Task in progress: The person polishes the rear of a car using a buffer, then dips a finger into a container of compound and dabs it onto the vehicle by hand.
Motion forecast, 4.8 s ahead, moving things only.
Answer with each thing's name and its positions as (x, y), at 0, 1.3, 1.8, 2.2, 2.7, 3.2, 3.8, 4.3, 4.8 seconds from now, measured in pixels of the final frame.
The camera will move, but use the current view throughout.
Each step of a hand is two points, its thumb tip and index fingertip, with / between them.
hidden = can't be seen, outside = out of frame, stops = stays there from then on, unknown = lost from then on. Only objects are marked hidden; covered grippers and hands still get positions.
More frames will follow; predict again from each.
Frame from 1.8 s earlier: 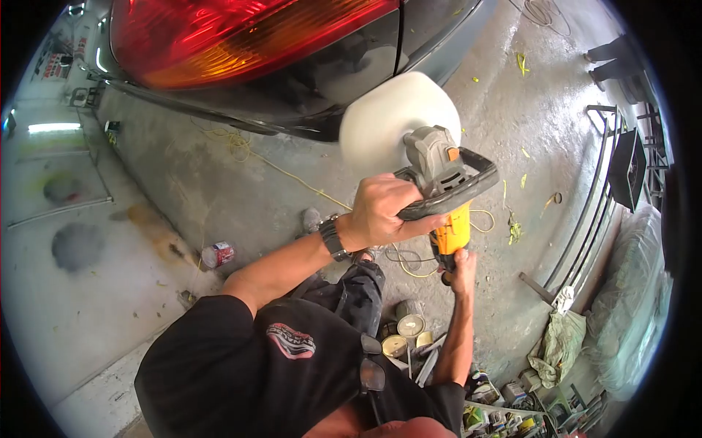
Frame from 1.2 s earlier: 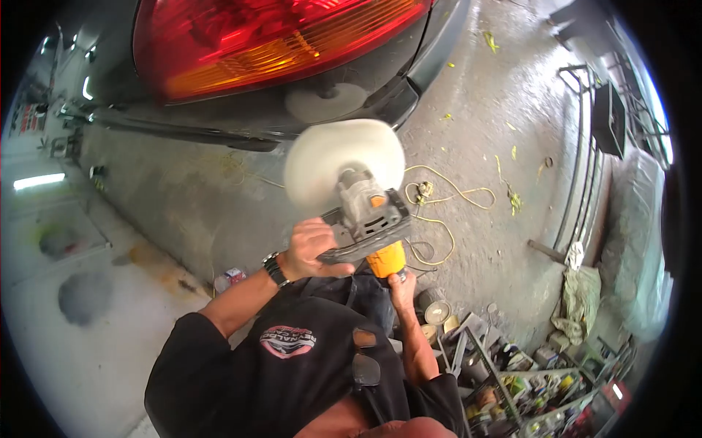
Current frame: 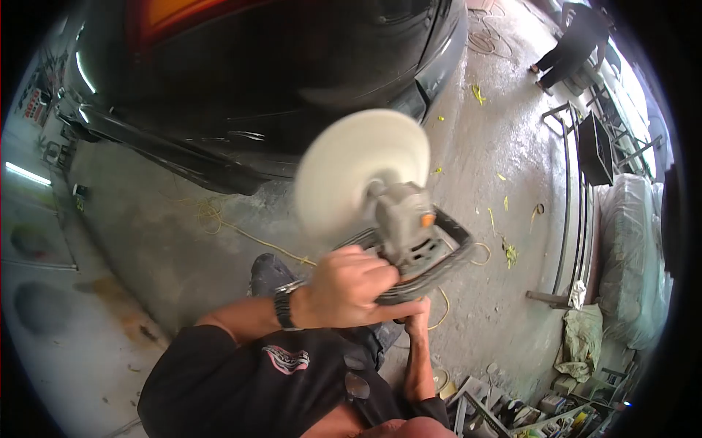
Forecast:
orange electric buffer with white pad: (404, 228) (351, 227) (234, 231) (290, 258) (328, 234) (254, 230) (284, 246) (308, 244) (224, 209)
left hand: (415, 308)/(381, 291) (308, 301)/(289, 271) (171, 276)/(183, 243) (234, 307)/(233, 272) (286, 286)/(267, 263) (198, 275)/(190, 241) (232, 302)/(218, 260) (260, 288)/(250, 256) (172, 256)/(181, 221)
right hand: (405, 293)/(401, 292) (381, 323)/(381, 307) (296, 296)/(306, 273) (348, 319)/(351, 303) (374, 308)/(374, 301) (313, 294)/(327, 274) (344, 307)/(348, 291) (350, 315)/(359, 299) (286, 271)/(298, 245)

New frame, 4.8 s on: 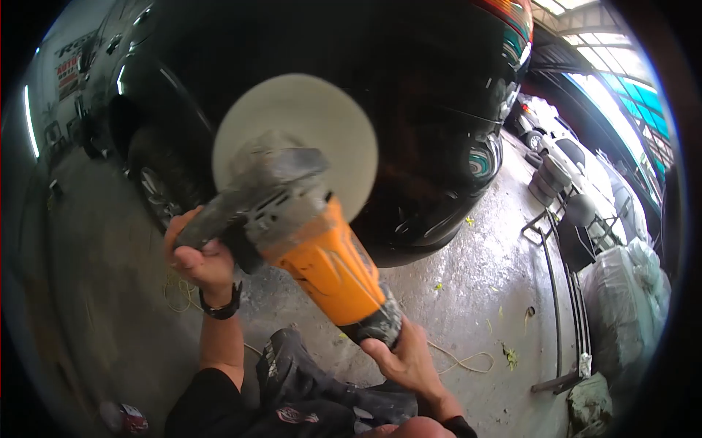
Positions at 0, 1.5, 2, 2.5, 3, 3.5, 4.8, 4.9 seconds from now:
orange electric buffer with white pad: (294, 217) (577, 139) (373, 158) (325, 251) (307, 236) (198, 188) (181, 180) (173, 172)
left hand: (163, 256)/(199, 220) (640, 117)/(624, 86) (182, 152)/(223, 165) (202, 280)/(225, 244) (205, 260)/(210, 230) (106, 196)/(129, 211) (111, 172)/(116, 191) (108, 153)/(108, 182)
right hand: (360, 342)/(372, 310) (579, 272)/(532, 263) (433, 331)/(433, 306) (368, 364)/(374, 337) (358, 363)/(366, 347) (264, 303)/(282, 295) (246, 280)/(254, 290) (236, 269)/(243, 284)

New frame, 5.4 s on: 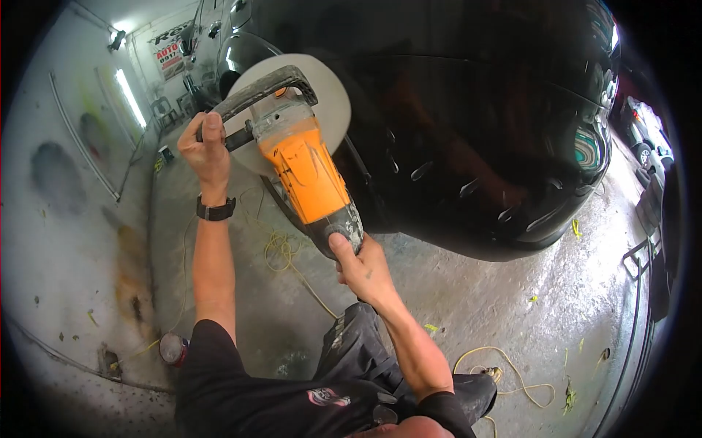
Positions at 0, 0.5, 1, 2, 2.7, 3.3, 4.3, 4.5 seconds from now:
orange electric buffer with white pad: (287, 131) (326, 184) (343, 200) (365, 242) (440, 291) (405, 274) (357, 230) (415, 263)
left hand: (210, 113)/(213, 136) (282, 171)/(262, 180) (317, 197)/(291, 201) (323, 267)/(307, 252) (402, 339)/(382, 312) (374, 323)/(354, 293) (299, 259)/(300, 238) (366, 317)/(358, 277)
right hand: (331, 236)/(339, 243) (367, 274)/(365, 287) (378, 288)/(372, 304) (391, 327)/(399, 313) (428, 376)/(431, 363) (412, 343)/(415, 329) (378, 314)/(396, 297) (410, 342)/(424, 320)

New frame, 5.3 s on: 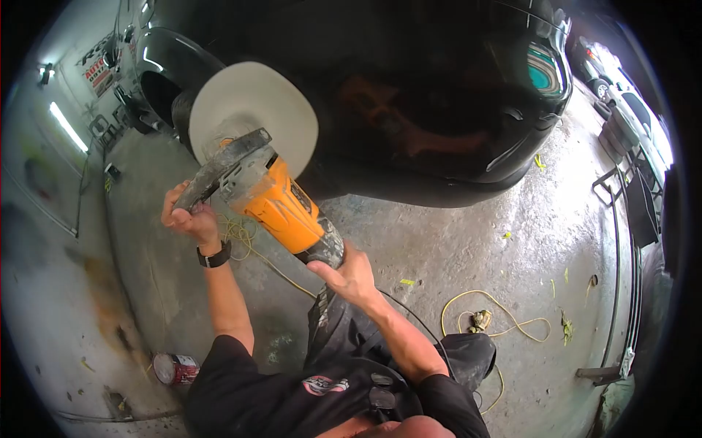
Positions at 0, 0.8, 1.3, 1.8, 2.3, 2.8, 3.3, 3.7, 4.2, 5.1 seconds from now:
orange electric buffer with white pad: (252, 177) (364, 194) (250, 173) (294, 205) (231, 150) (363, 193) (323, 188) (235, 154) (300, 210) (456, 262)
left hand: (172, 213)/(188, 201) (274, 295)/(266, 230) (179, 194)/(180, 192) (240, 239)/(231, 227) (136, 172)/(159, 175) (249, 291)/(252, 224) (252, 259)/(237, 226) (168, 163)/(163, 168) (267, 241)/(244, 242) (445, 341)/(418, 310)
right hand: (312, 267)/(334, 249) (380, 309)/(386, 275) (318, 257)/(329, 248) (354, 289)/(360, 279) (299, 249)/(321, 237) (384, 320)/(395, 283) (371, 297)/(372, 270) (308, 234)/(319, 245) (357, 286)/(359, 283) (437, 341)/(425, 319)

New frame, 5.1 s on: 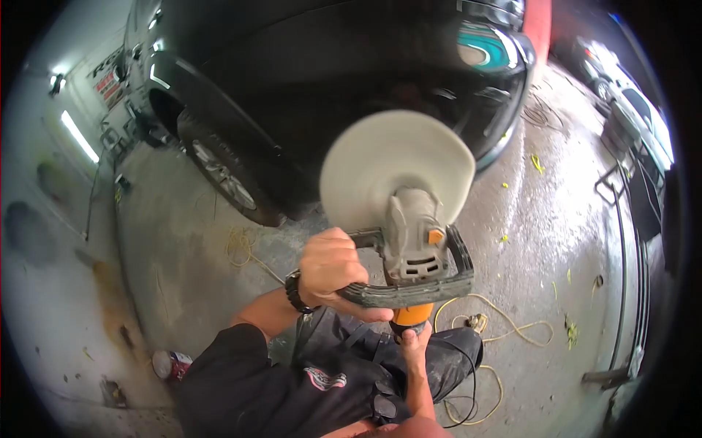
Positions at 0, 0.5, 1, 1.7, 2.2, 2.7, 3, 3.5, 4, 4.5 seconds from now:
orange electric buffer with white pad: (415, 246) (301, 216) (332, 211) (364, 249) (413, 243) (514, 199) (514, 195) (398, 213) (440, 214) (539, 185)
left hand: (389, 315)/(357, 281) (261, 257)/(248, 246) (261, 264)/(238, 235) (364, 347)/(334, 305) (463, 336)/(409, 309) (567, 261)/(549, 251) (571, 264)/(549, 247) (416, 330)/(361, 281) (497, 320)/(438, 292) (600, 225)/(594, 217)
right hand: (406, 331)/(400, 312) (342, 296)/(349, 284) (354, 305)/(376, 279) (407, 315)/(412, 292) (455, 307)/(442, 282) (519, 283)/(483, 278) (512, 284)/(478, 274) (444, 294)/(443, 267) (468, 300)/(448, 276) (532, 270)/(481, 267)

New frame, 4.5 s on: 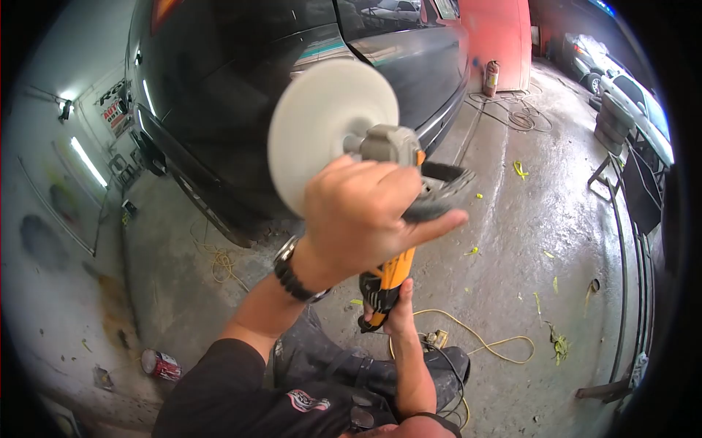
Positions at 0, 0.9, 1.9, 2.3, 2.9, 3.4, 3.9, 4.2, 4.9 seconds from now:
orange electric buffer with white pad: (378, 186) (358, 185) (302, 203) (376, 183) (364, 203) (338, 217) (360, 204) (319, 222) (351, 208)
left hand: (447, 217)/(399, 207) (386, 241)/(325, 230) (301, 285)/(242, 259) (415, 237)/(369, 210) (400, 262)/(352, 240) (374, 290)/(332, 275) (402, 274)/(368, 254) (359, 299)/(325, 285) (377, 285)/(343, 266)
right hand: (415, 279)/(366, 276) (399, 288)/(376, 289) (357, 302)/(340, 295) (410, 289)/(361, 287) (386, 305)/(341, 297) (332, 311)/(288, 297) (339, 293)/(286, 277) (313, 306)/(267, 291) (330, 293)/(288, 279)

